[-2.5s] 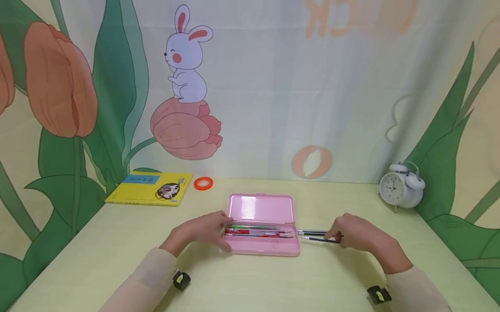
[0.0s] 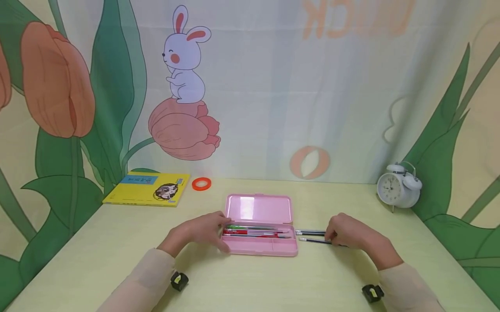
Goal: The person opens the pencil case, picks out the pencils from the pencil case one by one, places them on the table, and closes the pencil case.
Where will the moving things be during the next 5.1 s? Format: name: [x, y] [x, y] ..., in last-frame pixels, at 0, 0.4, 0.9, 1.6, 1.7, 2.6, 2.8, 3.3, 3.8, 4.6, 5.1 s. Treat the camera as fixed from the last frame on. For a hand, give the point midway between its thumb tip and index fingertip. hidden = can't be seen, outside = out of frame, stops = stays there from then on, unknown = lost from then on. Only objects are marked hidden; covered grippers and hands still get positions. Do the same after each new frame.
right hand: [323, 236] [323, 234] [321, 232] [319, 230] [319, 229] [317, 229] [317, 229] [317, 228] [306, 220] [277, 219] [273, 225]

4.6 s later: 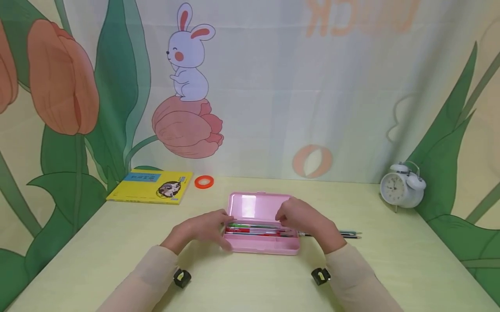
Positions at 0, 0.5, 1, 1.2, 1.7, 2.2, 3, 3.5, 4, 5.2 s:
red pencil: hidden hidden [259, 228] [259, 226] [259, 225] [262, 226] [293, 219] [315, 230] [331, 236] [336, 244]
right hand: [280, 218] [276, 224] [274, 224] [272, 222] [268, 220] [270, 221] [300, 220] [320, 228] [338, 234] [342, 240]

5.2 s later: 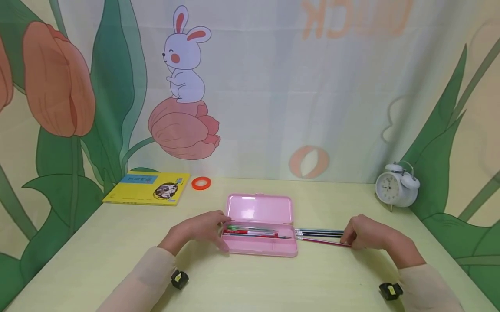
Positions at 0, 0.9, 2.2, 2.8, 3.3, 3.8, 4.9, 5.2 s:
red pencil: [332, 244] [327, 240] [327, 237] stops
right hand: [338, 239] [340, 234] [338, 236] [334, 236] [314, 229] [286, 223] [274, 228] [276, 229]

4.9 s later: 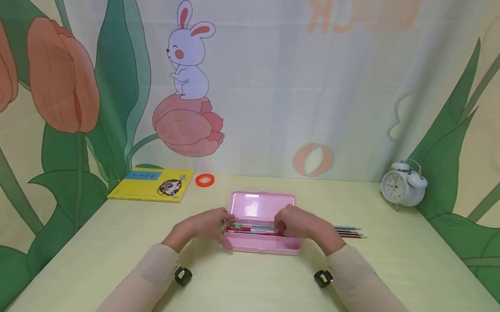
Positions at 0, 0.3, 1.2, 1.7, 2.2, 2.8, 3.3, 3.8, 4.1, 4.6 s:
teal pencil: [260, 233] [261, 233] [260, 231] [260, 231] [260, 230] [261, 227] [262, 222] [263, 221] [266, 219] [269, 217]
right hand: [277, 226] [280, 227] [269, 226] [266, 226] [262, 225] [264, 222] [266, 220] [266, 219] [265, 219] [273, 212]

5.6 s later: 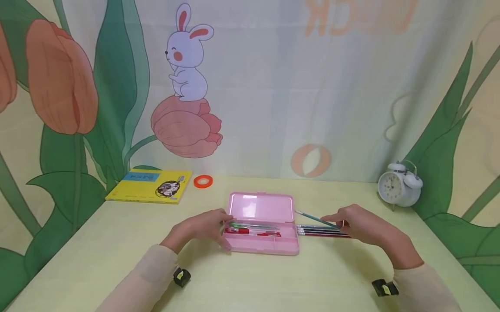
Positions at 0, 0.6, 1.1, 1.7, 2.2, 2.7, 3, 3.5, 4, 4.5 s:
teal pencil: [327, 223] [339, 239] [340, 246] [336, 247] [333, 246] [334, 243] [334, 242] [333, 240] [333, 239] [348, 235]
right hand: [324, 220] [334, 234] [336, 238] [335, 238] [331, 237] [329, 234] [330, 234] [331, 232] [332, 235] [329, 230]

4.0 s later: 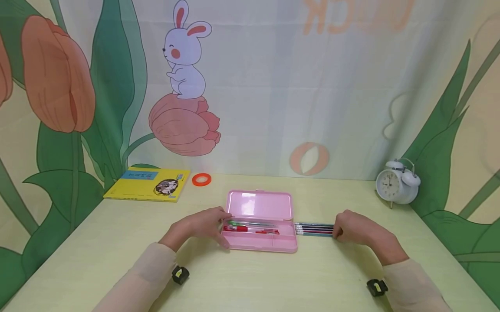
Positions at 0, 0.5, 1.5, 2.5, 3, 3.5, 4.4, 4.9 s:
teal pencil: [329, 236] [344, 232] stops
left hand: [234, 225] [234, 225] [233, 212] [233, 215] [234, 218] [234, 218] [232, 218] [232, 211]
right hand: [330, 233] [327, 227] [290, 210] [278, 215] [277, 215] [278, 213] stops

